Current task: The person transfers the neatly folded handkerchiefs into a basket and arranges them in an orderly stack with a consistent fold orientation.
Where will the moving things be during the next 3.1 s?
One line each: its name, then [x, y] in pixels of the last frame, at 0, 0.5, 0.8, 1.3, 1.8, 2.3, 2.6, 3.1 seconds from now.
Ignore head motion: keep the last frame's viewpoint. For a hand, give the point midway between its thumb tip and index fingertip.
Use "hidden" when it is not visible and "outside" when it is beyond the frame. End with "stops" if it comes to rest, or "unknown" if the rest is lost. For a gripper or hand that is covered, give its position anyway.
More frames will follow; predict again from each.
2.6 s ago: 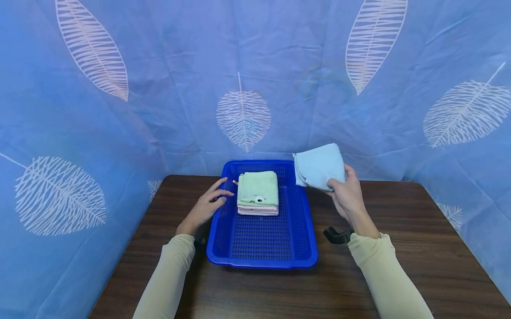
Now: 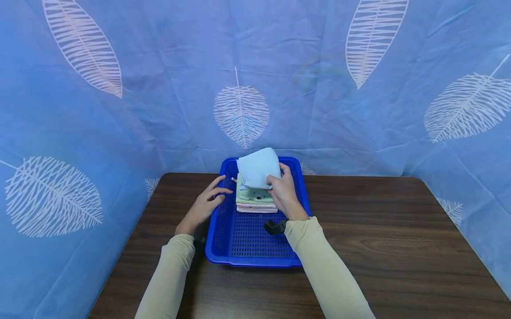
folded light blue handkerchief: [259, 168] [256, 176] [255, 178] [260, 187] [257, 179] [256, 183] [259, 186] [260, 189]
right hand: [278, 172] [273, 178] [269, 181] [280, 178] [275, 170] [275, 174] [279, 175] [280, 174]

